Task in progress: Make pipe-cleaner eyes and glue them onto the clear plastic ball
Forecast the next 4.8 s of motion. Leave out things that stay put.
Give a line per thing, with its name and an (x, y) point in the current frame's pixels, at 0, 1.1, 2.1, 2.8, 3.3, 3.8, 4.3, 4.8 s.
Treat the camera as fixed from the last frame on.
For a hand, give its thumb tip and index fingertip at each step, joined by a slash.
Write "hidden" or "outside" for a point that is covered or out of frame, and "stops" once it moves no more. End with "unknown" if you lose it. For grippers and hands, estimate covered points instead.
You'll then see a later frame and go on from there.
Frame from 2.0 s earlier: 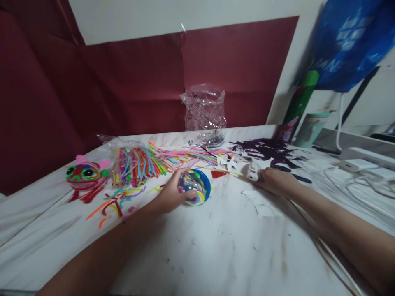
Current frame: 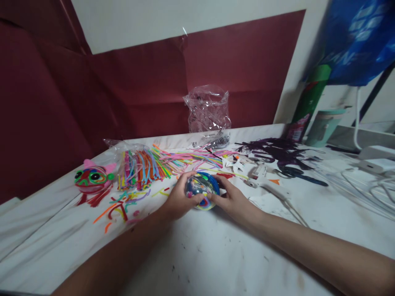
left hand: (203, 195)/(196, 174) (194, 182)/(188, 172) (198, 183)/(190, 173) stops
right hand: (208, 194)/(209, 179) (209, 192)/(207, 181) (210, 188)/(209, 179) (213, 184)/(209, 178) (213, 186)/(209, 179) (213, 181)/(208, 179) (210, 187)/(208, 180) (209, 190)/(208, 181)

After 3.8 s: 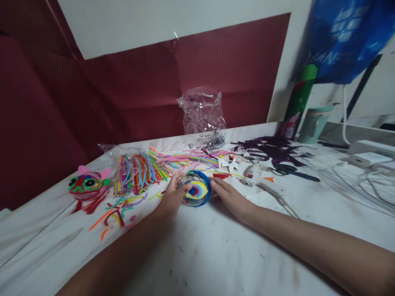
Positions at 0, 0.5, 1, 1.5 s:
right hand: (208, 182)/(204, 180) (205, 188)/(204, 182) (204, 191)/(204, 182) (201, 201)/(204, 182)

